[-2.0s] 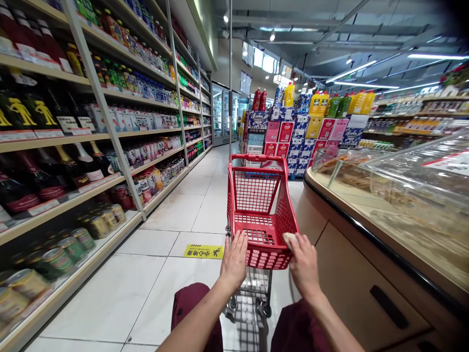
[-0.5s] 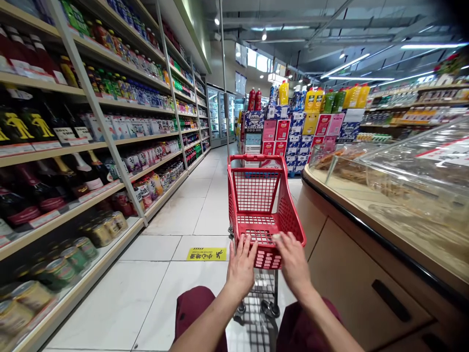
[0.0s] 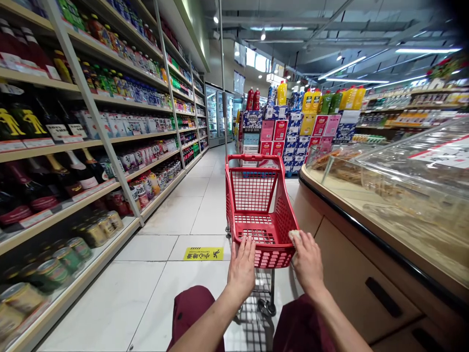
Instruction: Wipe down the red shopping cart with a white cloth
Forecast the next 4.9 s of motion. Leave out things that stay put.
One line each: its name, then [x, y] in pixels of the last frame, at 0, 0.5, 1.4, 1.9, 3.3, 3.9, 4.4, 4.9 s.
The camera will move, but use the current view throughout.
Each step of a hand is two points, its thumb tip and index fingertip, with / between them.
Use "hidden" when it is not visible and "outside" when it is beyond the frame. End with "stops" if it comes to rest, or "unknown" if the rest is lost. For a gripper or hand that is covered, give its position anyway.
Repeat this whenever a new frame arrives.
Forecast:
red shopping cart: [259, 216] [259, 217] [259, 216] [259, 214] [248, 213] [247, 211] stops
white cloth: [294, 236] [262, 238] [282, 234] [303, 229] [304, 229] [266, 217] [267, 216] [287, 216]
left hand: [248, 269]/[254, 242] [248, 268]/[254, 243] [242, 256]/[246, 237] [269, 262]/[268, 244] [239, 224]/[237, 208] [241, 229]/[241, 210] [237, 229]/[238, 211] [232, 225]/[232, 206]
right hand: [294, 252]/[286, 236] [278, 253]/[265, 238] [286, 252]/[276, 235] [306, 238]/[298, 228] [307, 242]/[300, 225] [278, 230]/[267, 215] [285, 229]/[271, 215] [288, 226]/[283, 213]

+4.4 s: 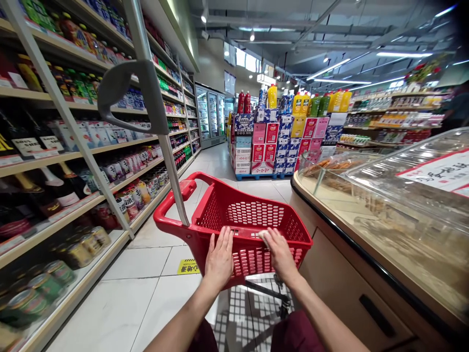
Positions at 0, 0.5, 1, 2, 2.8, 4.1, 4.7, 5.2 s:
white cloth: [263, 235] [283, 236] [252, 236] [228, 232] [270, 233] [281, 253] [250, 240] [233, 264]
left hand: [232, 253]/[233, 233] [227, 250]/[227, 228] [212, 252]/[214, 229] [216, 251]/[220, 229] [230, 255]/[233, 231] [243, 260]/[245, 238] [221, 281]/[224, 257] [238, 278]/[243, 278]
right hand: [282, 249]/[267, 235] [285, 246]/[279, 232] [258, 245]/[252, 229] [245, 246]/[234, 232] [287, 250]/[274, 234] [289, 265]/[277, 255] [260, 259]/[249, 250] [245, 261]/[237, 249]

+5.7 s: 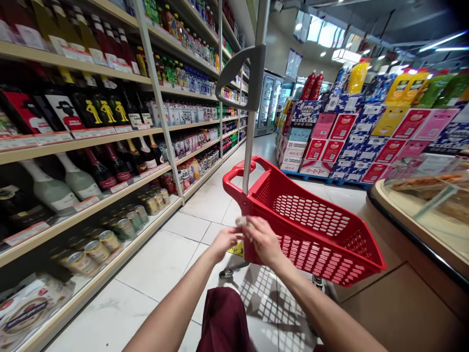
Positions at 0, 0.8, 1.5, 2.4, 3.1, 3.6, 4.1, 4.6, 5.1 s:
red shopping cart: [297, 225] [297, 216] [305, 213] [305, 213] [305, 213] [305, 213] [297, 225] [303, 221] [303, 220]
white cloth: [241, 223] [261, 217] [282, 238] [318, 257] [299, 254] [250, 240] [268, 211] [300, 249] [329, 261]
left hand: [235, 241]/[242, 234] [242, 230]/[247, 217] [288, 242]/[292, 243] [307, 258]/[309, 237] [304, 267]/[303, 267] [251, 255]/[253, 247] [240, 232]/[244, 218] [266, 225]/[274, 209] [282, 236]/[288, 217]
right hand: [252, 230]/[241, 222] [270, 233]/[259, 226] [294, 247]/[286, 233] [330, 264]/[322, 249] [304, 275]/[302, 257] [260, 248]/[247, 236] [270, 238]/[260, 228] [304, 261]/[293, 252] [341, 287]/[325, 273]

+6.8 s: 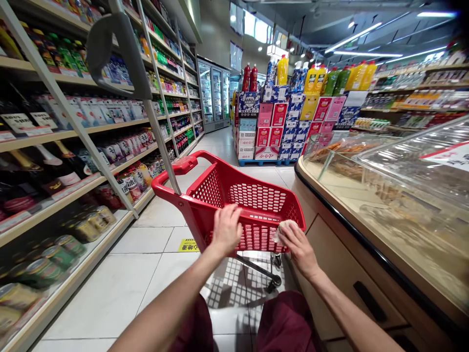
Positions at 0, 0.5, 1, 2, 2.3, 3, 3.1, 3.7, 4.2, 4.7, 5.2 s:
white cloth: [284, 231] [253, 263] [230, 223] [179, 231] [179, 209] [232, 214] [217, 217] [257, 222] [296, 226] [286, 225] [263, 224]
left hand: [240, 227]/[242, 212] [220, 231]/[226, 211] [201, 231]/[208, 211] [159, 206]/[172, 192] [160, 211]/[171, 194] [203, 219]/[211, 204] [208, 219]/[214, 206] [215, 230]/[220, 211] [216, 230]/[220, 211] [219, 232]/[222, 211] [221, 233]/[224, 213]
right hand: [290, 245]/[279, 237] [258, 254]/[248, 249] [235, 246]/[225, 239] [180, 234]/[175, 232] [186, 209]/[180, 196] [242, 218]/[233, 208] [230, 220]/[220, 209] [268, 226]/[258, 217] [298, 233]/[291, 219] [290, 232]/[279, 220] [278, 234]/[267, 221]

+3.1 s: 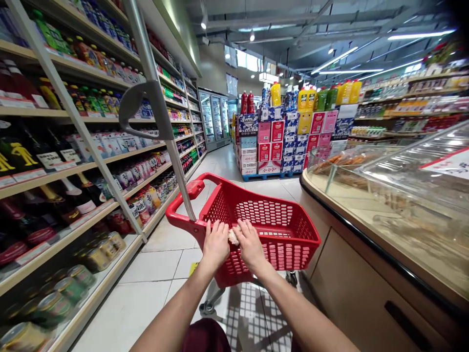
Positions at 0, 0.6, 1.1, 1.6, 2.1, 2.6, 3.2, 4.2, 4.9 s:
white cloth: [233, 236] [273, 238] [314, 241] [303, 241] [280, 241] [275, 240] [292, 239] [299, 236] [276, 238]
left hand: [225, 238]/[230, 225] [232, 249]/[236, 229] [234, 249]/[235, 229] [237, 251]/[237, 230] [239, 253]/[239, 231] [240, 254]/[240, 231] [244, 255]/[242, 232] [239, 254]/[241, 231] [239, 256]/[241, 232]
right hand: [247, 238]/[236, 227] [284, 243]/[273, 233] [317, 248]/[307, 233] [308, 247]/[295, 235] [297, 250]/[283, 237] [292, 250]/[277, 238] [299, 248]/[286, 233] [305, 248]/[292, 234] [291, 248]/[276, 236]

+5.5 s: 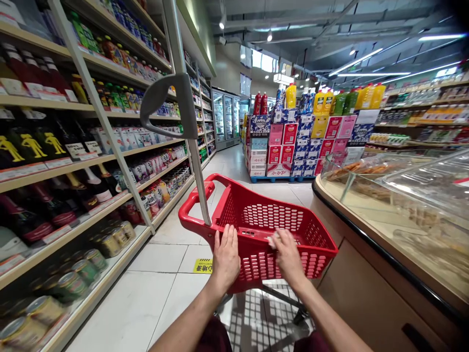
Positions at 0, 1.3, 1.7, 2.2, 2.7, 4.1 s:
white cloth: [273, 241] [290, 240] [299, 242] [307, 240] [314, 243] [307, 242]
left hand: [234, 253]/[236, 231] [237, 250]/[239, 229] [242, 252]/[243, 229] [241, 253]/[244, 230] [248, 255]/[251, 233] [253, 259]/[258, 237]
right hand: [282, 249]/[268, 236] [301, 249]/[289, 236] [315, 252]/[303, 238] [315, 250]/[302, 238] [319, 250]/[307, 238] [307, 250]/[295, 236]

